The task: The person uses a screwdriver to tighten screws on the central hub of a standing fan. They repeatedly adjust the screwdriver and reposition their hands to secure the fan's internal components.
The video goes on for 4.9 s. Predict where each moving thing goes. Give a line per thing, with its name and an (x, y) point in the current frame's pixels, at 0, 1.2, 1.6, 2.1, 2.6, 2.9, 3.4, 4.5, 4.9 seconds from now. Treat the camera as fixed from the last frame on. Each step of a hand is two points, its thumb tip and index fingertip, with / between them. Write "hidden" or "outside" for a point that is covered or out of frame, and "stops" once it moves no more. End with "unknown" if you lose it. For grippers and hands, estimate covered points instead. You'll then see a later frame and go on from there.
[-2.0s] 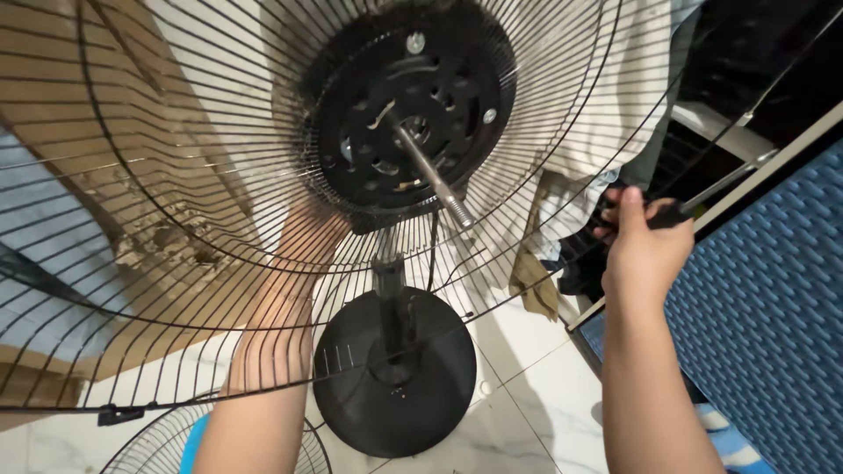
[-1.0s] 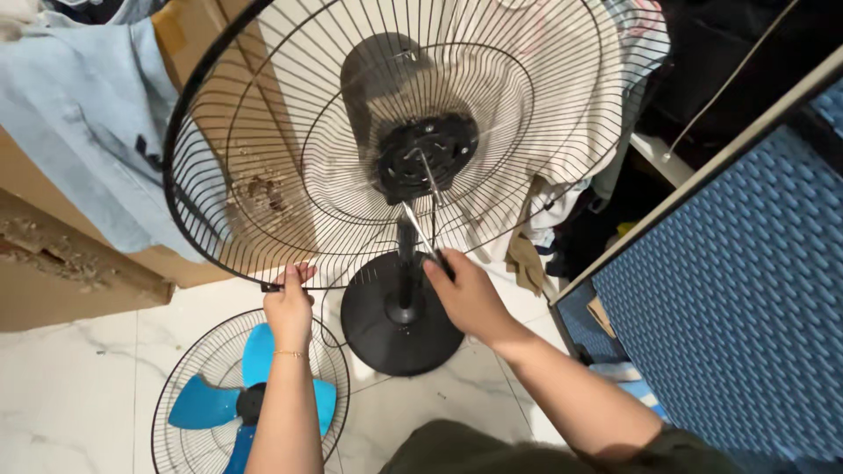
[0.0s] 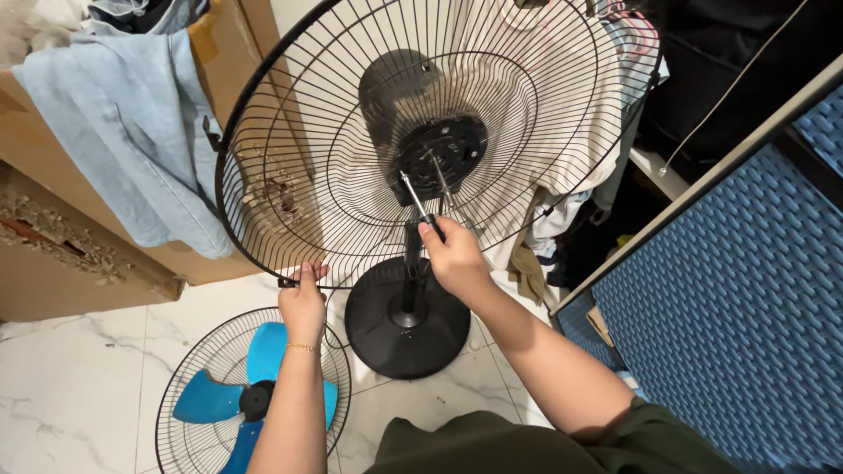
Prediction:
black-handled screwdriver: (425, 216) (422, 204) (423, 204) (423, 207) (426, 203) (423, 204) (422, 201) (415, 198) (418, 206)
left hand: (305, 265)/(320, 265) (323, 273)/(323, 258) stops
right hand: (421, 226)/(425, 242) (425, 220)/(423, 224) (435, 207)/(419, 213) (433, 208)/(428, 219) (427, 211)/(420, 221) (424, 215)/(425, 222) (429, 205)/(420, 217) (421, 202)/(413, 216) (414, 215)/(417, 221)

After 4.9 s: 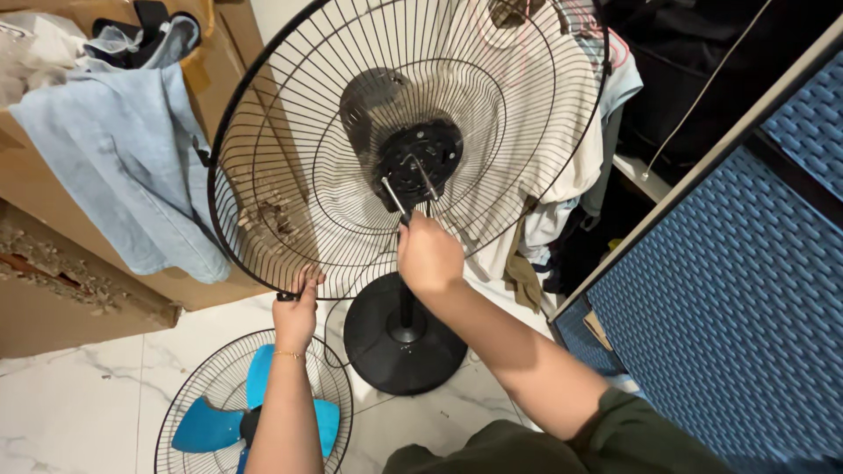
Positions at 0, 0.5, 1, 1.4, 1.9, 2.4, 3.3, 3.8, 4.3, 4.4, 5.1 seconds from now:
black-handled screwdriver: (404, 216) (399, 217) (399, 215) (405, 217) (395, 220) (396, 215) (471, 316) (465, 327) (425, 354) (426, 360) (440, 343)
black wire rear fan grille on motor head: (420, 159) (419, 163) (422, 162) (416, 161) (419, 164) (411, 165) (410, 177) stops
left hand: (313, 281)/(312, 266) (311, 281)/(310, 267) (313, 281)/(311, 267) (312, 282)/(309, 267) (313, 281)/(312, 269) (309, 279)/(309, 270) (362, 333)/(356, 306) (377, 295)/(356, 256) (348, 343)/(334, 298) (347, 347)/(336, 301) (372, 350)/(379, 295)
right hand: (400, 224)/(404, 230) (405, 219)/(396, 234) (403, 215)/(390, 227) (405, 220)/(404, 230) (396, 223)/(387, 237) (408, 210)/(389, 230) (475, 332)/(455, 330) (460, 355)/(452, 316) (436, 377)/(420, 332) (433, 383)/(415, 338) (454, 368)/(430, 335)

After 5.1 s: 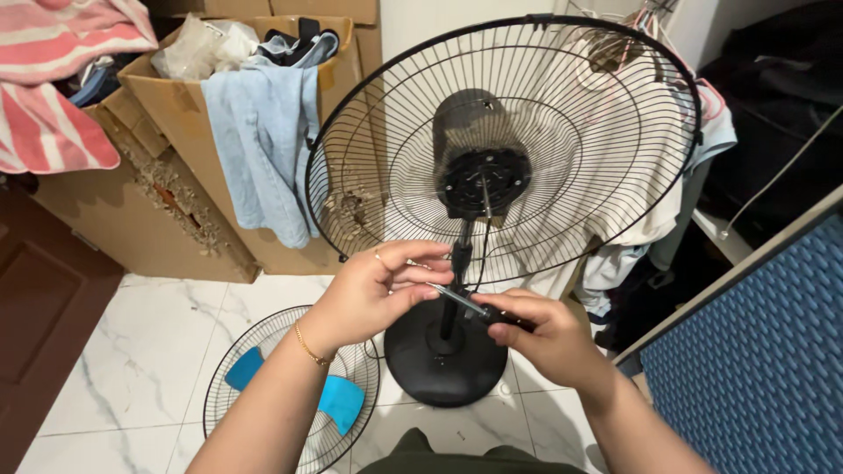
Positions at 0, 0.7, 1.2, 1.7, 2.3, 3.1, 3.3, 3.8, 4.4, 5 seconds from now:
black-handled screwdriver: (485, 312) (484, 286) (496, 257) (503, 246) (499, 246) (502, 240) (502, 239) (495, 243) stops
left hand: (431, 294)/(446, 251) (457, 255)/(456, 232) (419, 271)/(417, 262) (387, 276)/(356, 270) (389, 269)/(389, 256) stops
right hand: (492, 335)/(478, 303) (485, 303)/(486, 289) (491, 262)/(492, 261) (497, 251)/(501, 252) (490, 246)/(493, 252) (497, 244)/(509, 237) (495, 241)/(504, 242) (496, 248)/(491, 254) (489, 248)/(490, 249) (489, 250)/(493, 251)

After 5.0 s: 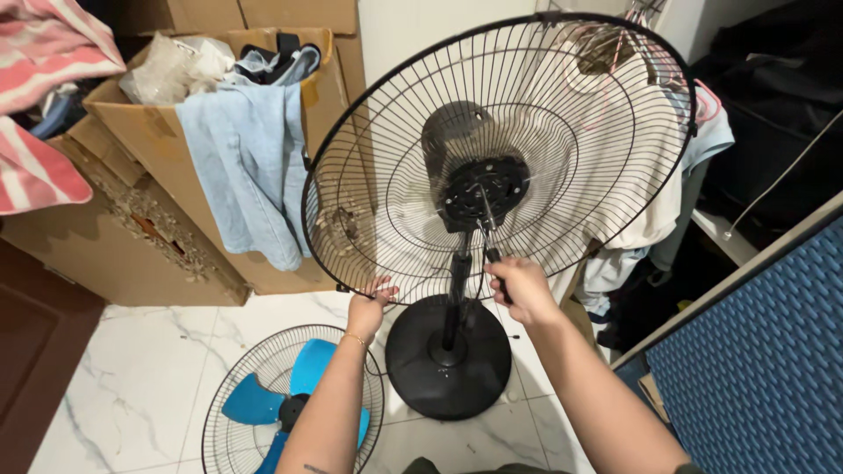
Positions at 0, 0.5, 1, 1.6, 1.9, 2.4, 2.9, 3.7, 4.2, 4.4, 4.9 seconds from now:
right hand: (491, 264)/(494, 264) (495, 255)/(496, 261) (510, 254)/(498, 264) (505, 258)/(493, 265) (494, 265)/(498, 264) (496, 260)/(497, 265) (504, 252)/(486, 261) (493, 253)/(488, 263) (496, 248)/(484, 262) (496, 252)/(496, 265) (506, 249)/(492, 264)

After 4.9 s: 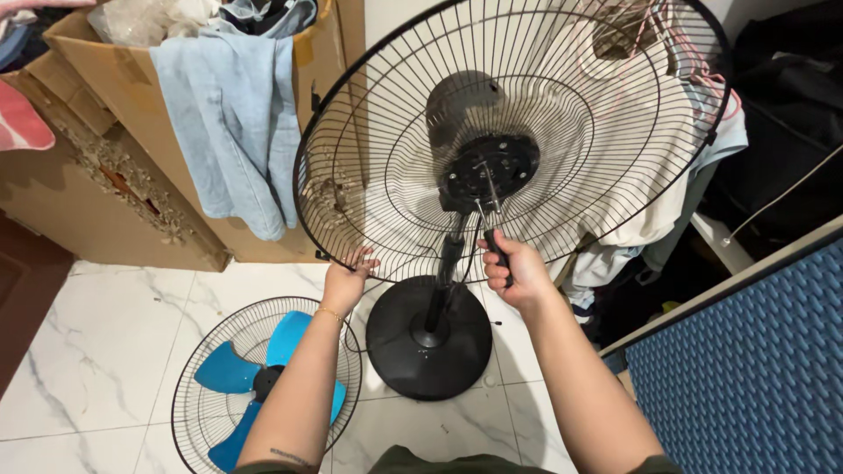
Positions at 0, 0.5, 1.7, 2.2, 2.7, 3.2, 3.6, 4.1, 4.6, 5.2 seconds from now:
black-handled screwdriver: (489, 232) (490, 242) (483, 407) (488, 406) (495, 420) (505, 407) (514, 390) (547, 368) (559, 380) (494, 357)
small silver screw: hidden hidden hidden hidden hidden hidden (447, 315) (453, 322) (465, 335) (475, 335)
small silver screw: hidden hidden hidden hidden hidden hidden hidden hidden (475, 331) (465, 356)
left hand: (366, 265)/(367, 248) (369, 263)/(370, 249) (425, 330)/(422, 314) (422, 330)/(425, 329) (429, 331)/(429, 330) (427, 335)/(430, 332) (440, 314)/(446, 306) (446, 306)/(460, 300) (447, 305)/(489, 296) (453, 336)/(489, 320)
right hand: (499, 230)/(483, 244) (495, 242)/(481, 252) (470, 373)/(480, 373) (471, 403)/(481, 404) (478, 425)/(489, 430) (489, 419)/(499, 422) (502, 404)/(515, 410) (541, 381)/(545, 393) (551, 403)/(554, 366) (491, 374)/(488, 352)

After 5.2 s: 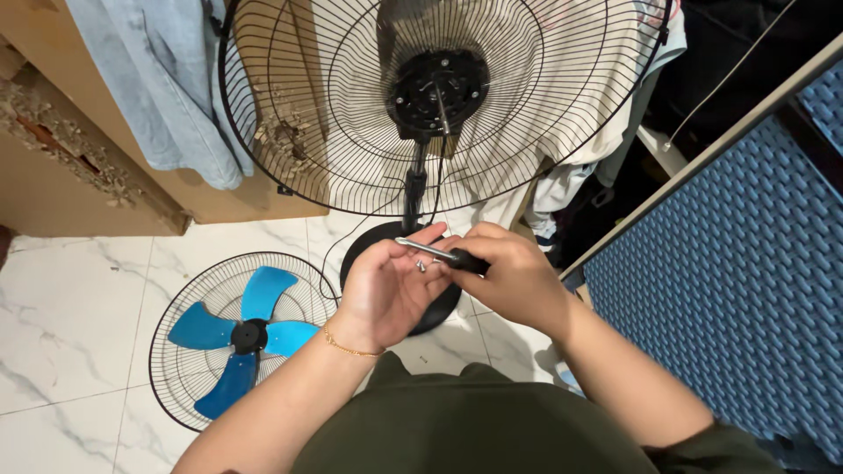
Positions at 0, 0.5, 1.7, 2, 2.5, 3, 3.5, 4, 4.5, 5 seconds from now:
black-handled screwdriver: (449, 257) (461, 239) (477, 253) (479, 253) (480, 258) (453, 254) (501, 163) (471, 129) (469, 121) (469, 112)
small silver screw: (429, 241) (438, 240) (421, 238) (423, 241) (427, 246) (418, 218) (479, 108) (443, 83) (444, 76) (447, 74)
left hand: (405, 245)/(444, 228) (425, 248)/(439, 245) (412, 246)/(419, 236) (414, 249)/(419, 236) (419, 253)/(423, 242) (416, 226)/(423, 215) (334, 219)/(342, 216) (303, 198)/(306, 216) (307, 197)/(311, 216) (315, 202)/(319, 207)
right hand: (447, 275)/(442, 253) (449, 253)/(451, 240) (484, 271)/(483, 243) (488, 270)/(483, 240) (493, 277)/(485, 247) (457, 271)/(448, 251) (502, 178)/(499, 164) (471, 141)/(468, 129) (470, 130)/(465, 125) (471, 126)/(470, 119)

